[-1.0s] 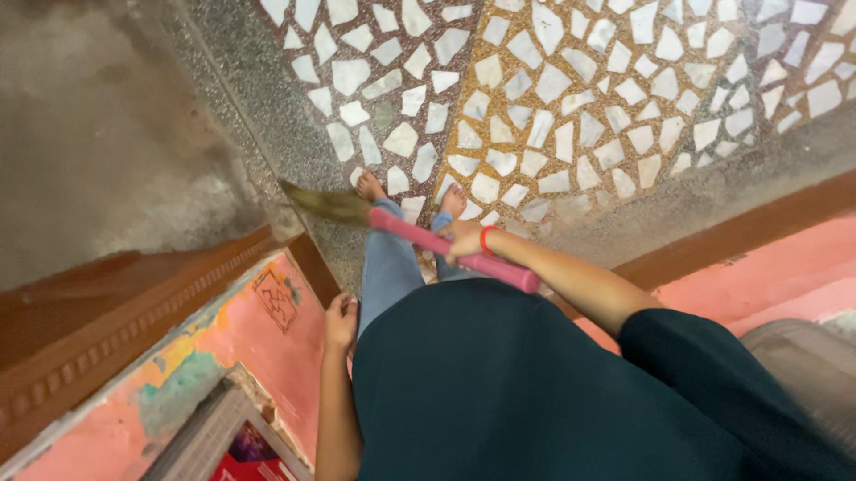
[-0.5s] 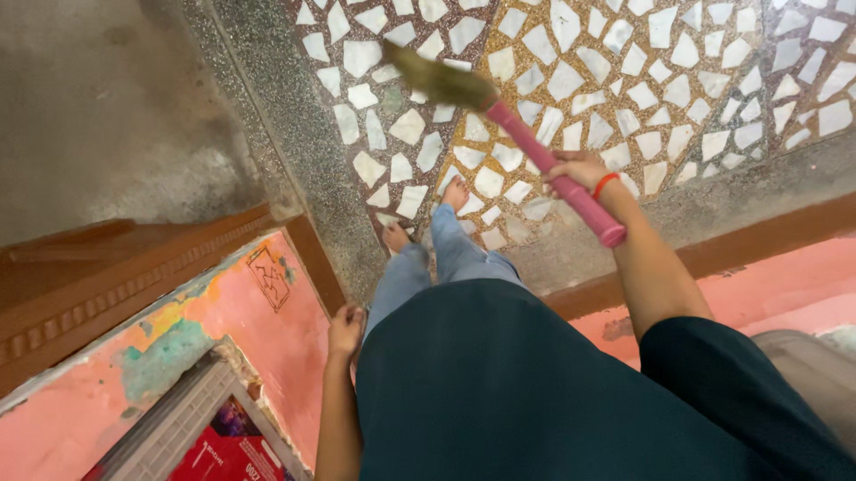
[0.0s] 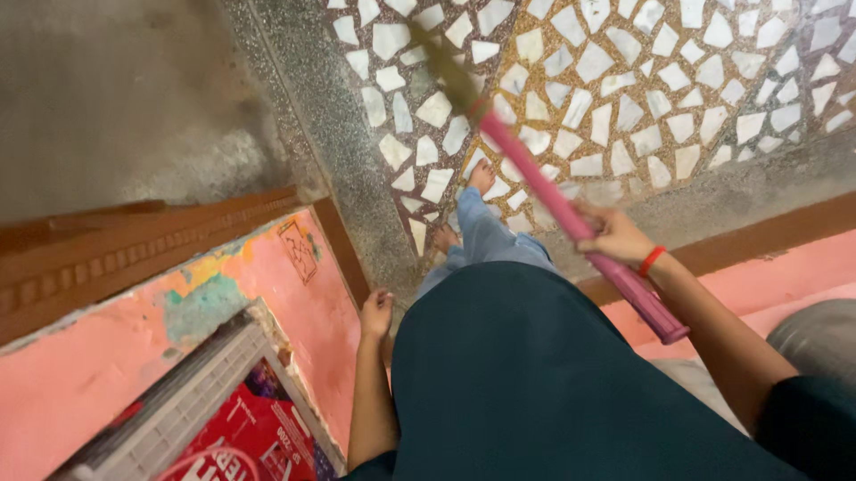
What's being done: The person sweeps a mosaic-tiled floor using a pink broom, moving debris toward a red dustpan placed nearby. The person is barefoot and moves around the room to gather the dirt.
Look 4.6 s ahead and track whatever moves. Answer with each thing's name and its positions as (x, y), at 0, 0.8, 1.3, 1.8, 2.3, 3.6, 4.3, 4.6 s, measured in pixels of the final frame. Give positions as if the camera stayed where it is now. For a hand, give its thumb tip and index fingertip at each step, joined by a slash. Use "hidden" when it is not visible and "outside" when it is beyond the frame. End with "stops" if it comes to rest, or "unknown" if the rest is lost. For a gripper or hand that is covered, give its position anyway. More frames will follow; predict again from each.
pink-handled grass broom: (516, 155) (560, 155) (547, 177) (608, 131) (544, 98) (312, 218) (384, 179) (424, 205)
left hand: (392, 290)/(386, 285) (378, 324)/(375, 319) (381, 257)/(378, 254) (375, 159)/(374, 169) outside outside outside outside
right hand: (572, 245)/(566, 199) (585, 208)/(591, 181) (602, 280)/(599, 237) (612, 215)/(625, 187) (483, 232)/(507, 220) (225, 122)/(246, 170) (343, 104)/(352, 128) (391, 128)/(395, 154)

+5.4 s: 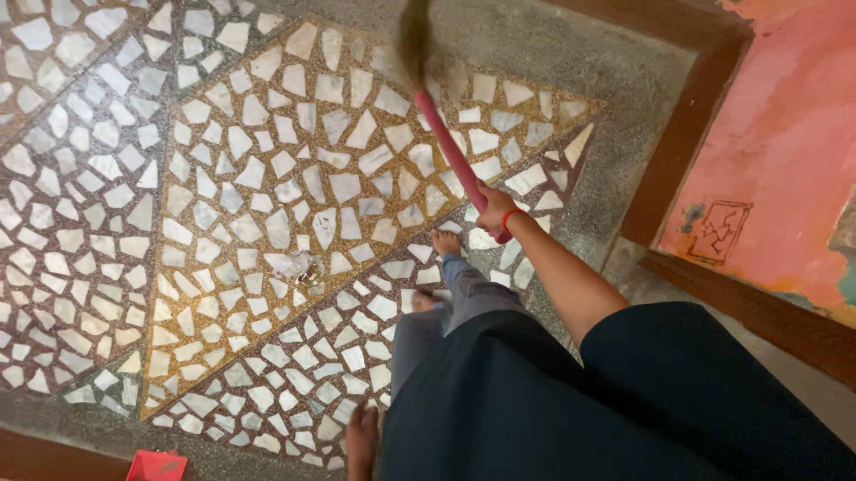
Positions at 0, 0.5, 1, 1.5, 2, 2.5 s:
pink-handled grass broom: (432, 116) (488, 139) (626, 217) (493, 161) (379, 188) (490, 163)
left hand: (374, 402)/(363, 394) (360, 373)/(350, 364) (371, 363)/(363, 354) (385, 399)/(377, 388) (404, 424)/(393, 414) (383, 386)/(373, 377)
right hand: (482, 225)/(479, 178) (544, 296)/(556, 249) (600, 321)/(613, 290) (555, 267)/(549, 226) (479, 252)/(454, 217) (570, 318)/(572, 271)

